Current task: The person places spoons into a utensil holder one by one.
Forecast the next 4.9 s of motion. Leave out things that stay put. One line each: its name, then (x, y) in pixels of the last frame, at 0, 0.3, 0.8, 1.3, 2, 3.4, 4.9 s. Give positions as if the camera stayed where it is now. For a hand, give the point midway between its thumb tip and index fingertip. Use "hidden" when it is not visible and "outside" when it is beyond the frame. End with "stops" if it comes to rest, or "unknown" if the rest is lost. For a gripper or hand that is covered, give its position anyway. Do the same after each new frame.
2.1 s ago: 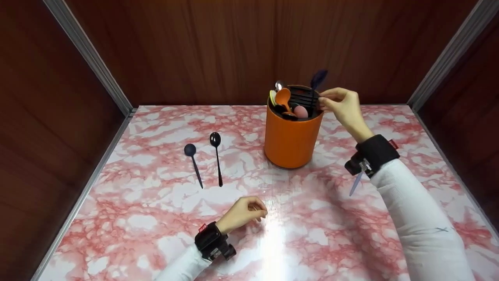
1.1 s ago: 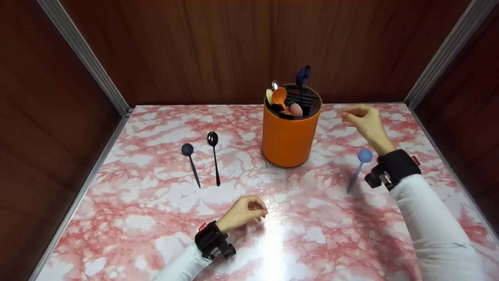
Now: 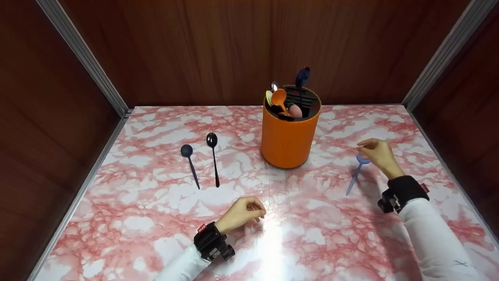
light blue plastic spoon: (358, 170) (358, 170) (358, 170) (358, 170) (357, 168) (361, 149) (357, 104)
right hand: (362, 144) (363, 153) (363, 162) (362, 166) (360, 166) (363, 146) (359, 102)

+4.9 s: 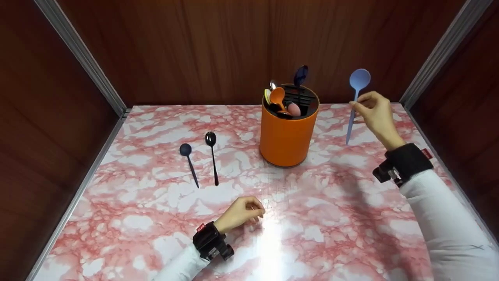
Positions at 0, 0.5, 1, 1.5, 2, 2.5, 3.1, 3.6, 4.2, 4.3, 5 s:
light blue plastic spoon: (355, 101) (344, 85) (332, 70) (321, 68) (314, 77) (311, 86) (307, 93) (296, 97) stops
right hand: (356, 100) (346, 84) (333, 70) (323, 67) (316, 76) (313, 86) (310, 95) (315, 99) (322, 111) (322, 114) (324, 133)

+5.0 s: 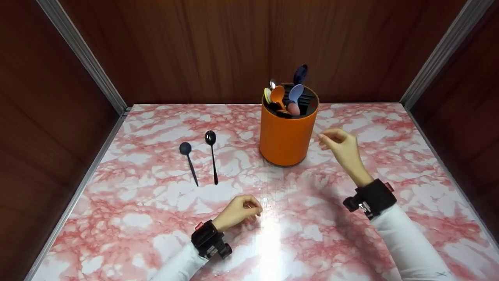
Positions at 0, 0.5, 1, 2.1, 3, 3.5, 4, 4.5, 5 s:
long glossy black metal spoon: (213, 156) (213, 156) (213, 156) (213, 156) (213, 156) (214, 155) (215, 155) (216, 147) (223, 138)
left hand: (266, 207) (264, 207) (261, 200) (229, 161) (217, 153) (216, 155) (216, 156) (222, 146) (227, 138)
right hand: (323, 132) (324, 146) (326, 163) (330, 179) (334, 182) (335, 184) stops

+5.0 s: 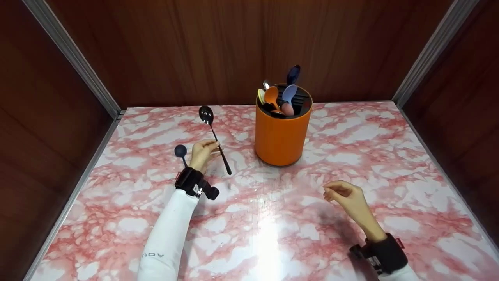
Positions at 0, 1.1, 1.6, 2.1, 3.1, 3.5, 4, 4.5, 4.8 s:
long glossy black metal spoon: (216, 140) (240, 150) (257, 162) (267, 167) (274, 173) (276, 175) (277, 176) (287, 166) (292, 161)
left hand: (222, 140) (246, 153) (264, 164) (273, 170) (279, 175) (280, 178) (279, 179) (270, 184) (267, 185)
right hand: (328, 185) (312, 184) (291, 187) (280, 192) (279, 191) (279, 192) (280, 192) (291, 184) (296, 178)

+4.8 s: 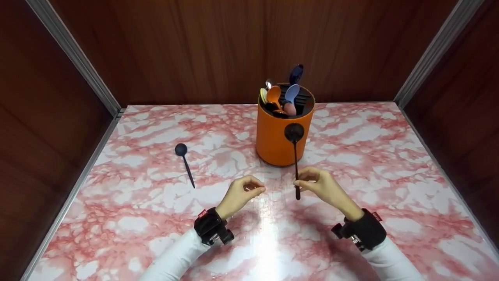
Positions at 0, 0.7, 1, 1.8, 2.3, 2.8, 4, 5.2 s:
long glossy black metal spoon: (296, 162) (307, 139) (310, 126) (318, 85) (320, 65) (312, 62) (306, 75) (311, 97)
left hand: (268, 185) (265, 188) (263, 189) (260, 191) (259, 191) stops
right hand: (298, 179) (307, 159) (309, 148) (316, 109) (315, 89) (309, 84) (304, 96) (312, 100)

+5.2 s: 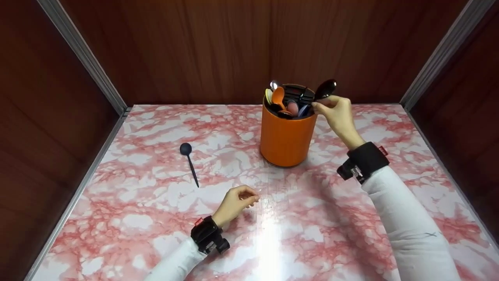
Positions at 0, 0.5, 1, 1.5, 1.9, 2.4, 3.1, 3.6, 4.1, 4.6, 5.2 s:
left hand: (262, 195) (262, 194) (261, 193) (260, 191) (259, 190) (255, 187) (245, 180) (236, 173) (222, 163) (208, 156) (197, 155)
right hand: (317, 101) (322, 105) (320, 116) (317, 127) (314, 139) (311, 151) (311, 166) (313, 171) (314, 174) (317, 178) (319, 180)

